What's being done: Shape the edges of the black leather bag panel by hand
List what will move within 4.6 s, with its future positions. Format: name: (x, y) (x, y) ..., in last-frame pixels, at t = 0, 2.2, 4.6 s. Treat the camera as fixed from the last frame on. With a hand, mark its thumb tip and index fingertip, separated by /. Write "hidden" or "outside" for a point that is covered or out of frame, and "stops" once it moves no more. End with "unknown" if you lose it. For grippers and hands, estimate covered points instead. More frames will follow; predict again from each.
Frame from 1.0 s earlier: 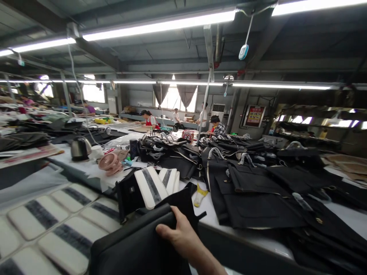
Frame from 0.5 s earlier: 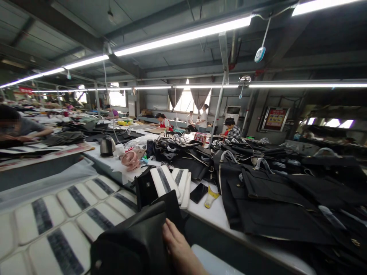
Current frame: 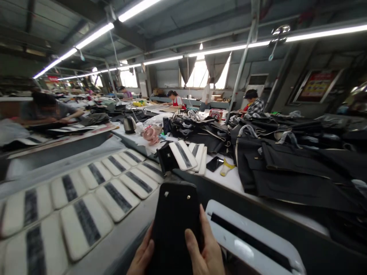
black leather bag with studded base panel: (177, 229) (201, 210) (197, 214)
left hand: (154, 237)/(158, 225) (192, 195)/(191, 202) (191, 188)/(197, 188)
right hand: (191, 227)/(198, 204) (215, 201)/(215, 210) unknown

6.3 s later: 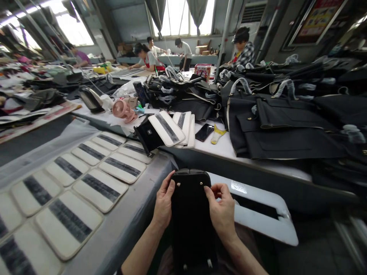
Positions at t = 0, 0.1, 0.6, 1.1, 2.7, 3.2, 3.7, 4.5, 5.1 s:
black leather bag with studded base panel: (192, 223) (193, 222) (194, 220) (191, 222) (181, 189) (124, 213) (165, 227) (161, 230) (173, 231)
left hand: (173, 181)/(173, 172) (173, 181)/(173, 172) (177, 178)/(176, 170) (178, 191)/(176, 183) (187, 208)/(193, 197) (30, 212)/(53, 197) unknown

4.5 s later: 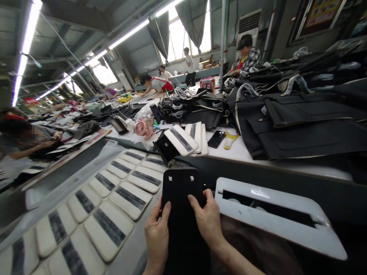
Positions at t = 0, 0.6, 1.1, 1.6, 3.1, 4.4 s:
black leather bag with studded base panel: (185, 223) (195, 224) (194, 220) (188, 221) (184, 227) (195, 222)
left hand: (170, 203)/(164, 195) (173, 201)/(176, 204) (172, 202)/(173, 205) (167, 184)/(175, 185) (192, 200)/(189, 182) (184, 188)/(182, 182)
right hand: (192, 195)/(199, 202) (205, 193)/(214, 204) (201, 187)/(205, 193) (198, 188)/(200, 178) (195, 238)/(184, 233) (203, 196)/(207, 202)

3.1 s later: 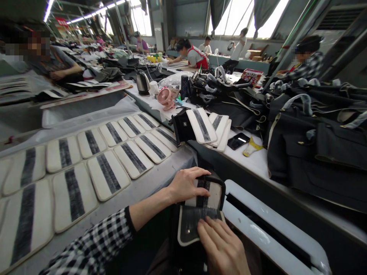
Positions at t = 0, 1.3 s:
black leather bag with studded base panel: (198, 218) (207, 217)
left hand: (211, 195)/(213, 175) (205, 178)/(203, 171)
right hand: (213, 238)/(198, 225) (222, 195)/(224, 203)

